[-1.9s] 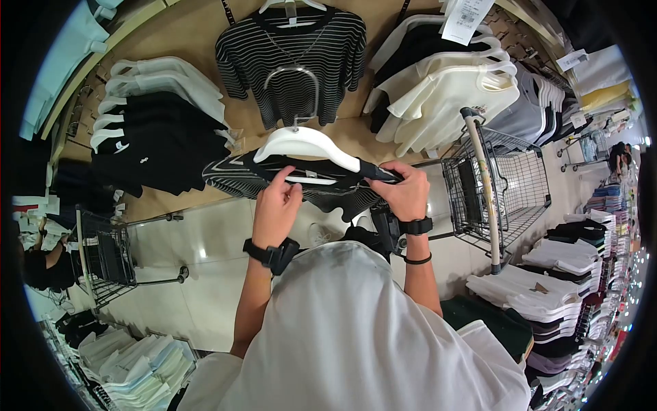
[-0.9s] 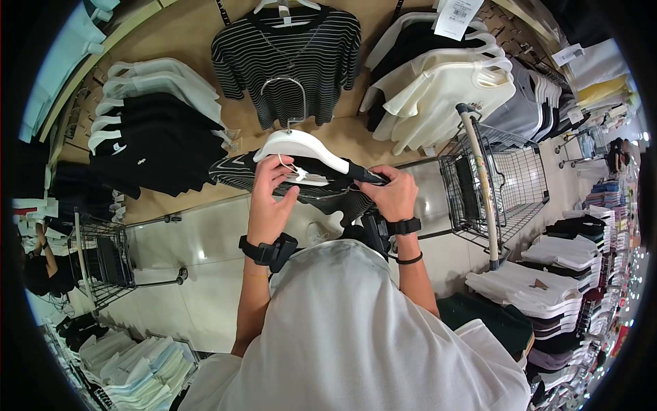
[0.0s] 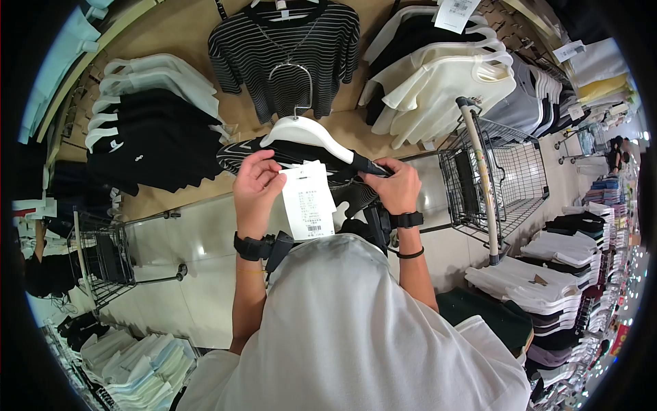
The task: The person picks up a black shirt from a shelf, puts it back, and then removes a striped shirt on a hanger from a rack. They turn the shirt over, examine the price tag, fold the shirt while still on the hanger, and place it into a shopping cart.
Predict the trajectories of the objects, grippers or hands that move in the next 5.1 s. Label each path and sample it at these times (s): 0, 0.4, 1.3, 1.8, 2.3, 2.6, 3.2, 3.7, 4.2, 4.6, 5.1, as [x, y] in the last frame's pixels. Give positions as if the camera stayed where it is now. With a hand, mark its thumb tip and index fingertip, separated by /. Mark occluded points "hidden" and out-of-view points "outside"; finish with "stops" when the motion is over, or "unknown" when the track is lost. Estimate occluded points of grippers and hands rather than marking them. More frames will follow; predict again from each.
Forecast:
black striped shirt on white hanger: [305, 164] [302, 166] [289, 158] [308, 158] [307, 159] [304, 157] [310, 166] [306, 166] [312, 168] stops
left hand: [284, 179]/[271, 154] [307, 210]/[307, 193] [316, 180]/[300, 161] [279, 187]/[294, 183] [261, 185]/[304, 178] [287, 199]/[306, 179] [299, 217]/[310, 183] stops
right hand: [367, 174]/[375, 168] [368, 168]/[379, 163] [369, 164]/[380, 157] [378, 163]/[389, 158] [375, 165]/[387, 160] [373, 167]/[387, 161] [374, 174]/[388, 168] [370, 174]/[383, 167] [369, 176]/[383, 170] stops

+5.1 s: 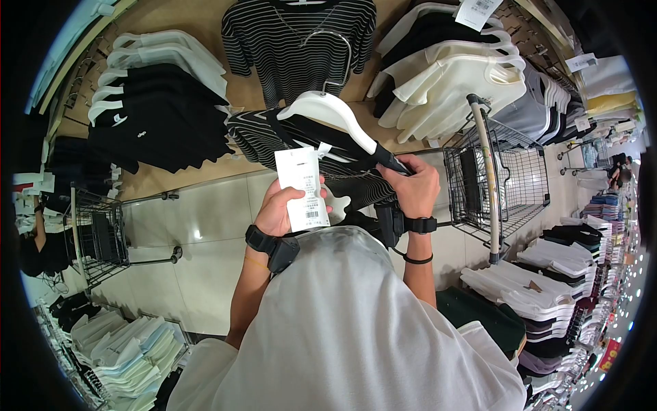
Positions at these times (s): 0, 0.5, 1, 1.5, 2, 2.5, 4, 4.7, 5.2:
black striped shirt on white hanger: [324, 154] [324, 155] [324, 156] [323, 155] [320, 155] [320, 156] [314, 160] [312, 160] [308, 146]
left hand: [302, 195]/[316, 165] [299, 177]/[316, 166] [304, 182]/[315, 165] [296, 175]/[313, 156] [281, 168]/[290, 157] [258, 160]/[310, 163] [292, 136]/[273, 125] [311, 153]/[288, 137] [304, 157]/[301, 139]
right hand: [382, 167]/[394, 161] [381, 168]/[394, 163] [380, 169]/[393, 162] [378, 166]/[392, 161] [380, 164]/[393, 158] [381, 164]/[393, 158] [366, 168]/[378, 163] [368, 171]/[378, 166] [368, 154]/[380, 145]

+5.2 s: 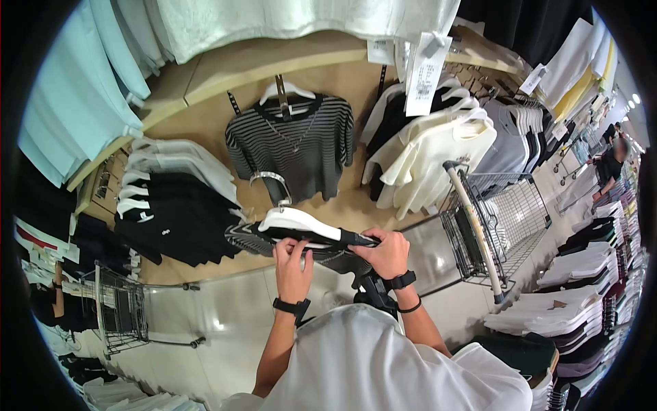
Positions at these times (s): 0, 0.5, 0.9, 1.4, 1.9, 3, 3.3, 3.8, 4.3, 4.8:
black striped shirt on white hanger: [310, 247] [304, 252] [296, 239] [296, 220] [299, 220] [341, 232] [330, 240] [330, 244] [323, 243] [314, 252]
left hand: [309, 255]/[305, 242] [241, 239]/[231, 230] [218, 213]/[205, 211] [217, 240]/[190, 233] [288, 255]/[282, 249] [273, 267]/[279, 265] [259, 257]/[270, 247] [278, 265]/[287, 255] [284, 243]/[302, 234] [285, 243]/[305, 232]
right hand: [355, 246]/[364, 237] [366, 218]/[370, 204] [367, 186]/[379, 173] [379, 180]/[390, 168] [379, 186]/[388, 179] [403, 221]/[411, 228] [397, 236]/[404, 249] [391, 235]/[397, 238] [351, 253]/[366, 242] [334, 273]/[343, 249]

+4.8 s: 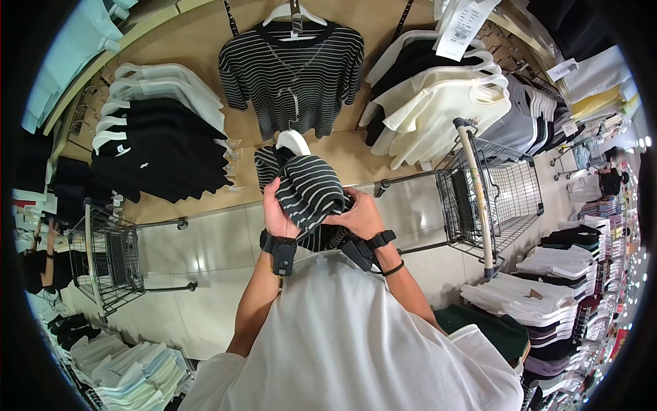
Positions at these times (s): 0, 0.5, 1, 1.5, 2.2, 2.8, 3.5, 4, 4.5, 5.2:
black striped shirt on white hanger: [308, 190] [304, 181] [305, 175] [310, 163] [328, 173] [343, 186] [306, 183] [301, 179] [319, 215] [319, 203]
left hand: [275, 177]/[300, 166] [237, 183]/[250, 172] [297, 189]/[291, 168] [279, 159]/[278, 128] [245, 193]/[252, 190] [267, 208]/[264, 204] [306, 187]/[300, 174] [271, 235]/[275, 205] [259, 270]/[267, 243] [219, 219]/[221, 212]
right hand: [328, 217]/[340, 191] [343, 195]/[344, 185] [340, 189]/[340, 181] [335, 188]/[336, 181] [376, 171]/[380, 169] [388, 189]/[388, 190] [323, 212]/[325, 187] [372, 163]/[388, 125] [378, 171]/[383, 147] [413, 178]/[422, 173]

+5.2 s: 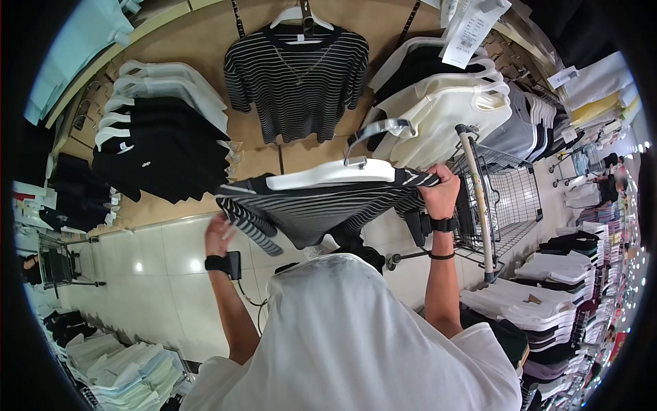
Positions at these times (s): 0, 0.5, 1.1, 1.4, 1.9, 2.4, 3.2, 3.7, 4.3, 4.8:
black striped shirt on white hanger: [323, 206] [315, 195] [355, 141] [365, 164] [366, 184] [367, 184] [357, 183] [369, 197] [376, 219] [384, 226]
left hand: [221, 220]/[222, 214] [266, 227]/[256, 216] [272, 211]/[274, 205] [300, 211]/[301, 207] [273, 213]/[274, 211] [258, 211]/[271, 207] [288, 234]/[290, 227] [304, 211]/[303, 196] [291, 184]/[290, 168] [307, 194]/[309, 178]
right hand: [418, 182]/[426, 177] [433, 182]/[442, 179] [472, 172]/[474, 165] [439, 195]/[442, 195] [441, 203]/[445, 208] [441, 201]/[444, 208] [448, 198]/[454, 201] [419, 203]/[433, 208] [430, 227]/[438, 226] [425, 245]/[437, 249]

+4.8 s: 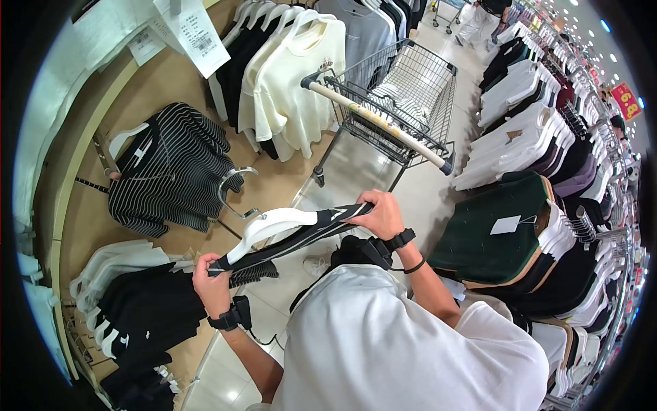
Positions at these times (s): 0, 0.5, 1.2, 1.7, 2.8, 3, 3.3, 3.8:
black striped shirt on white hanger: [298, 238] [324, 227] [328, 163] [412, 178] [349, 202] [343, 211] [327, 206] [306, 126]
left hand: [229, 269]/[217, 259] [241, 253]/[213, 242] [316, 244]/[312, 236] [341, 258]/[357, 210] [239, 250]/[226, 255] [246, 246]/[210, 232] [259, 246]/[248, 237] [303, 182]/[292, 183]
right hand: [345, 218]/[361, 208] [396, 199]/[409, 196] [467, 172]/[454, 163] [464, 206]/[449, 184] [400, 176]/[387, 168] [393, 182]/[381, 175] [366, 150]/[347, 125] [368, 214]/[321, 158]

